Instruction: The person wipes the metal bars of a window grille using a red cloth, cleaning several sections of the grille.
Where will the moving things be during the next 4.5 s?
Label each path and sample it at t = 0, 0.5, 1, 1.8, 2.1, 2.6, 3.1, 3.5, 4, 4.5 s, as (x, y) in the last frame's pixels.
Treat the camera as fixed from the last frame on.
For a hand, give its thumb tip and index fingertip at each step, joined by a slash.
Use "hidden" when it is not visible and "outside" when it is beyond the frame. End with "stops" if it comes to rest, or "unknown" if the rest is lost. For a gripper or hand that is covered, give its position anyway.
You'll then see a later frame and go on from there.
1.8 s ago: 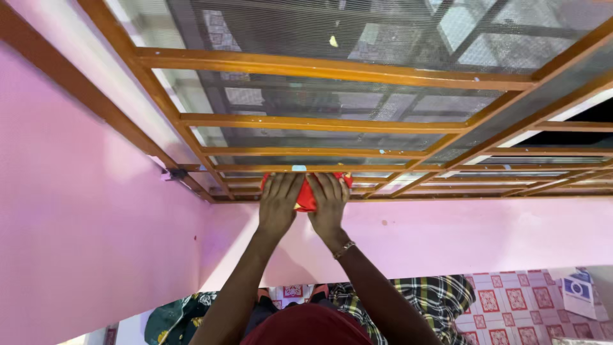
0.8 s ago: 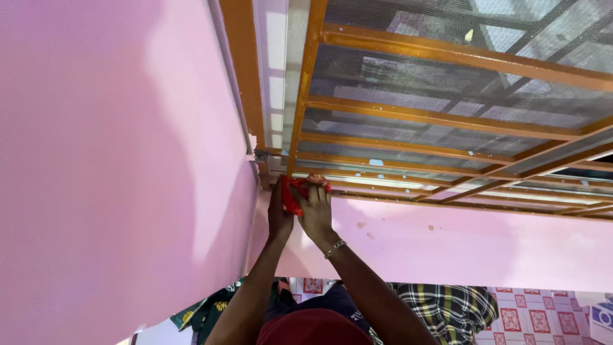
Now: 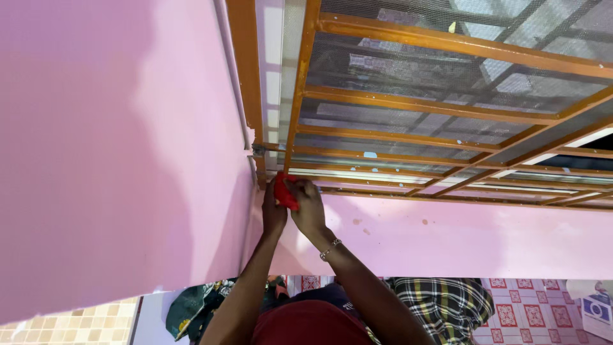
red cloth: (286, 190) (309, 131) (314, 134) (336, 140) (414, 149) (568, 146) (499, 174) (489, 167) (430, 199) (441, 180)
left hand: (284, 193)/(279, 173) (302, 144)/(273, 103) (319, 138)/(285, 97) (332, 156)/(325, 121) (405, 169)/(414, 134) (576, 178)/(611, 150) (487, 182)/(504, 159) (484, 176)/(502, 156) (431, 208)/(443, 189) (447, 195)/(461, 176)
right hand: (294, 201)/(287, 181) (296, 160)/(315, 127) (308, 157)/(319, 122) (338, 168)/(346, 135) (410, 172)/(426, 140) (566, 166)/(609, 142) (498, 188)/(518, 158) (479, 181)/(508, 152) (435, 216)/(442, 189) (431, 192)/(455, 175)

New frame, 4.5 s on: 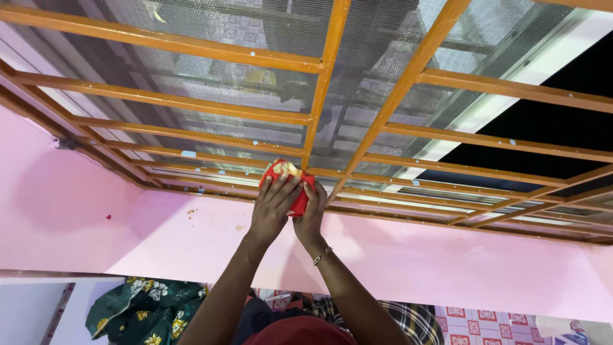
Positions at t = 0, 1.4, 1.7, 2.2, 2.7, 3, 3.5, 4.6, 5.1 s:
red cloth: (289, 187) (264, 154) (157, 151) (166, 102) (191, 107) (94, 126) (253, 157) (247, 169) (137, 161)
left hand: (291, 204)/(300, 184) (252, 177)/(264, 144) (139, 172)/(142, 138) (154, 118)/(150, 75) (168, 120)/(174, 82) (96, 140)/(85, 115) (241, 176)/(252, 144) (229, 174)/(240, 149) (128, 183)/(119, 149)
right hand: (292, 201)/(305, 182) (259, 176)/(278, 146) (178, 173)/(160, 138) (197, 137)/(165, 91) (208, 132)/(188, 86) (96, 138)/(69, 108) (254, 172)/(254, 144) (262, 187)/(255, 152) (147, 174)/(128, 146)

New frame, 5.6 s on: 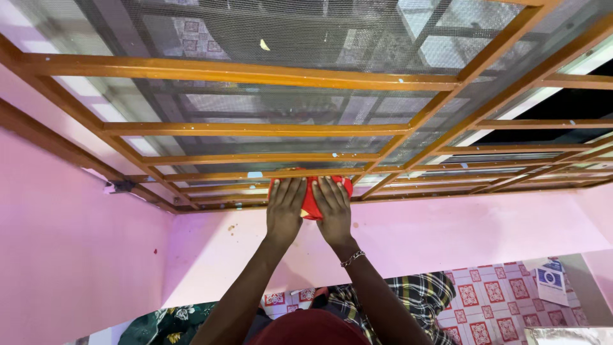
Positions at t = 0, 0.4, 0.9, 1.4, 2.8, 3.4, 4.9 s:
red cloth: (310, 195) (253, 199) (269, 208) (290, 206) (429, 183) (427, 185) (455, 166)
left hand: (294, 206)/(303, 180) (235, 217)/(241, 185) (255, 225)/(260, 195) (273, 213)/(282, 190) (405, 203)/(426, 171) (403, 199)/(425, 164) (419, 192)/(443, 155)
right hand: (323, 210)/(315, 183) (265, 210)/(254, 184) (284, 218)/(268, 198) (301, 219)/(295, 192) (420, 194)/(441, 174) (420, 194)/(432, 172) (449, 174)/(459, 152)

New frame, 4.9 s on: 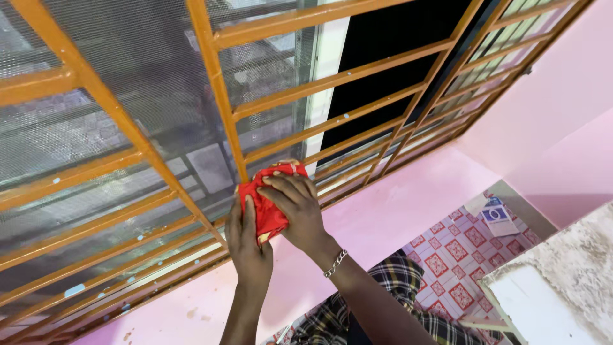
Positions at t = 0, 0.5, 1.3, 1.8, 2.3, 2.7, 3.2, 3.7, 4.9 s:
red cloth: (270, 199) (344, 151) (383, 134) (339, 155) (363, 149) (329, 161) (370, 140) (303, 175) (323, 181)
left hand: (259, 234)/(250, 196) (335, 173)/(335, 140) (375, 151)/(375, 123) (327, 180)/(329, 144) (352, 168)/(352, 139) (318, 186)/(317, 151) (361, 161)/(359, 131) (296, 206)/(293, 166) (312, 201)/(312, 171)
right hand: (266, 209)/(260, 188) (355, 156)/(344, 134) (394, 139)/(382, 120) (351, 163)/(341, 139) (372, 159)/(363, 134) (339, 169)/(328, 147) (373, 145)/(368, 127) (309, 177)/(300, 160) (334, 186)/(321, 166)

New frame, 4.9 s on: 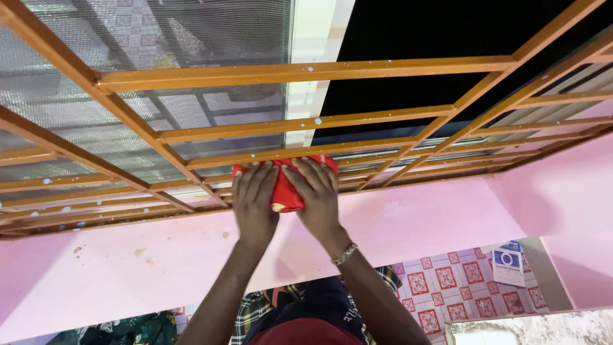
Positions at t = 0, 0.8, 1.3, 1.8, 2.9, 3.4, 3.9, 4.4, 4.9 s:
red cloth: (284, 182) (245, 195) (349, 184) (251, 200) (259, 203) (357, 200) (266, 195) (340, 186) (303, 176)
left hand: (266, 199)/(275, 167) (232, 227)/(236, 191) (335, 189)/(343, 166) (233, 224)/(239, 191) (244, 215)/(248, 194) (342, 209)/(350, 189) (247, 205)/(256, 180) (324, 196)/(334, 173) (279, 188)/(297, 161)
right hand: (297, 191)/(287, 166) (259, 206)/(243, 186) (351, 184)/(353, 165) (258, 207)/(247, 186) (273, 210)/(259, 190) (365, 210)/(365, 185) (275, 205)/(268, 178) (348, 199)/(345, 172) (304, 180)/(307, 155)

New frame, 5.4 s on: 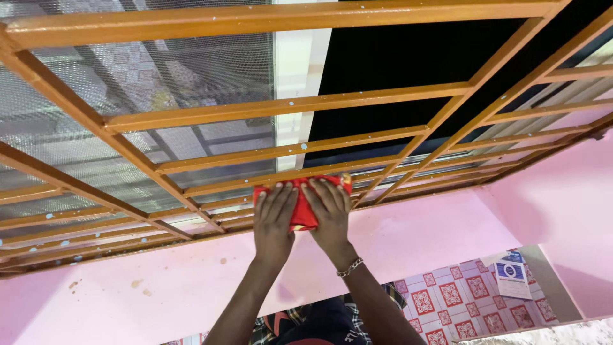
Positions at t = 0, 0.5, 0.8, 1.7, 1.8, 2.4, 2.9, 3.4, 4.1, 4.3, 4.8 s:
red cloth: (303, 200) (294, 204) (252, 210) (252, 195) (238, 198) (359, 179) (219, 216) (374, 153) (227, 192) (269, 193) (341, 175)
left hand: (283, 223)/(294, 190) (274, 222)/(288, 191) (239, 231)/(245, 197) (232, 223)/(237, 183) (219, 224)/(221, 183) (343, 196)/(350, 162) (206, 238)/(192, 205) (359, 165)/(363, 131) (220, 211)/(209, 182) (258, 217)/(255, 182) (320, 188)/(328, 159)
right hand: (306, 209)/(305, 184) (298, 212)/(298, 186) (271, 224)/(256, 194) (262, 208)/(256, 177) (247, 211)/(237, 182) (358, 181)/(364, 158) (224, 230)/(206, 198) (377, 158)/(376, 129) (237, 202)/(222, 176) (279, 203)/(268, 179) (347, 183)/(346, 155)

